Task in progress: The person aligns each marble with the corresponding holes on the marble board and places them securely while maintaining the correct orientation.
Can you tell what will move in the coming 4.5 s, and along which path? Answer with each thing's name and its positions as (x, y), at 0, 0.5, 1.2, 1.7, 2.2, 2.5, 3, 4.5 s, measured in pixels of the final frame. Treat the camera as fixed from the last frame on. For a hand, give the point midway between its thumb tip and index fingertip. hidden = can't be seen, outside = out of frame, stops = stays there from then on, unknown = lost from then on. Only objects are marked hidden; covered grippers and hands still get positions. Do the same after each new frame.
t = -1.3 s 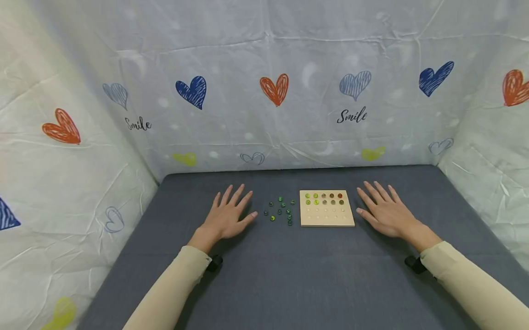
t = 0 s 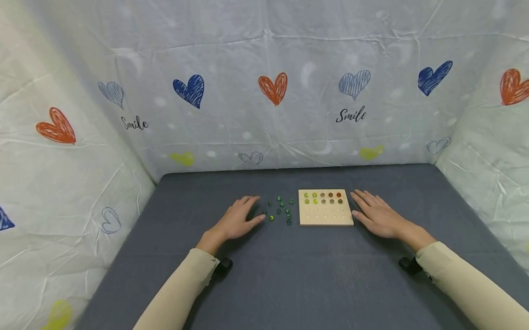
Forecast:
dark green glass marble: (264, 213) (264, 213) (264, 213) (264, 212) (265, 211) (269, 206) (283, 204) (325, 209)
left hand: (247, 205) (249, 208) (251, 210) (251, 211) (251, 210) (255, 207) (268, 205) (309, 208)

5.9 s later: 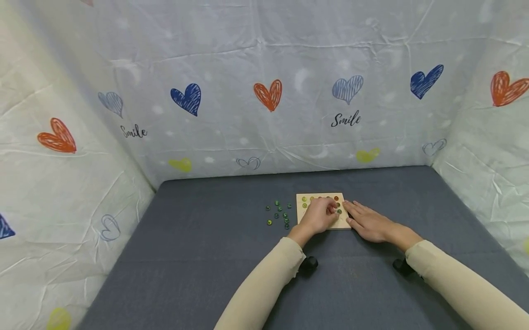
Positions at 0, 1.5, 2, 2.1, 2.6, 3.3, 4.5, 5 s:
dark green glass marble: (276, 215) (276, 215) (276, 215) (276, 215) (276, 215) (277, 214) (284, 209) (295, 211)
left hand: (320, 209) (275, 204) (260, 210) (260, 211) (261, 213) (262, 214) (269, 208) (281, 210)

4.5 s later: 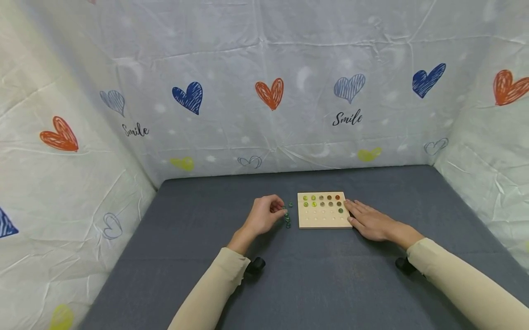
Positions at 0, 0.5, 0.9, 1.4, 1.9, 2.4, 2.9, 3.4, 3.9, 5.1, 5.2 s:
dark green glass marble: (285, 208) (297, 210) (304, 211) (312, 213) (324, 214) (335, 216) (341, 218) stops
left hand: (270, 207) (282, 208) (289, 210) (297, 210) (309, 214) (319, 214) (324, 214) (321, 214) (307, 208) (254, 203) (253, 204)

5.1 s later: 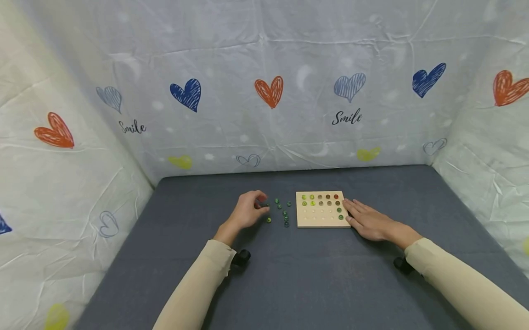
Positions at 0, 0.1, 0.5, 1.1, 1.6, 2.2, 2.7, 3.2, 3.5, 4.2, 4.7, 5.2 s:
dark green glass marble: (267, 205) (267, 205) (267, 205) (267, 205) (268, 204) (270, 202) (278, 203) (286, 203) (292, 203) (310, 207) (322, 210) (330, 210)
left hand: (252, 202) (252, 202) (253, 203) (254, 204) (254, 204) (256, 202) (263, 203) (271, 203) (277, 202) (295, 206) (306, 210) (313, 209)

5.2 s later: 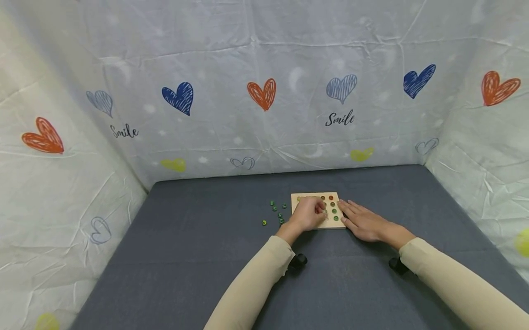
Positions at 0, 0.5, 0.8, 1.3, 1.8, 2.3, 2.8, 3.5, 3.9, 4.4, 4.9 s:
left hand: (308, 210) (308, 208) (309, 208) (291, 210) (259, 211) (249, 218) (250, 220) (250, 221) (250, 222) (250, 220) (255, 219)

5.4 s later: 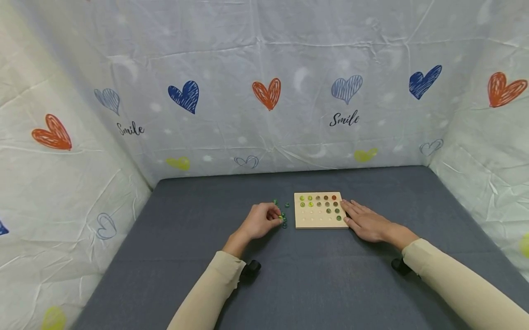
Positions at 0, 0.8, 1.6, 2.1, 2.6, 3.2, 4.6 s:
yellow-green glass marble: (281, 217) (297, 216) (315, 218) (325, 217) stops
left hand: (266, 217) (282, 215) (299, 217) (310, 216) (313, 216) (308, 216) (269, 223)

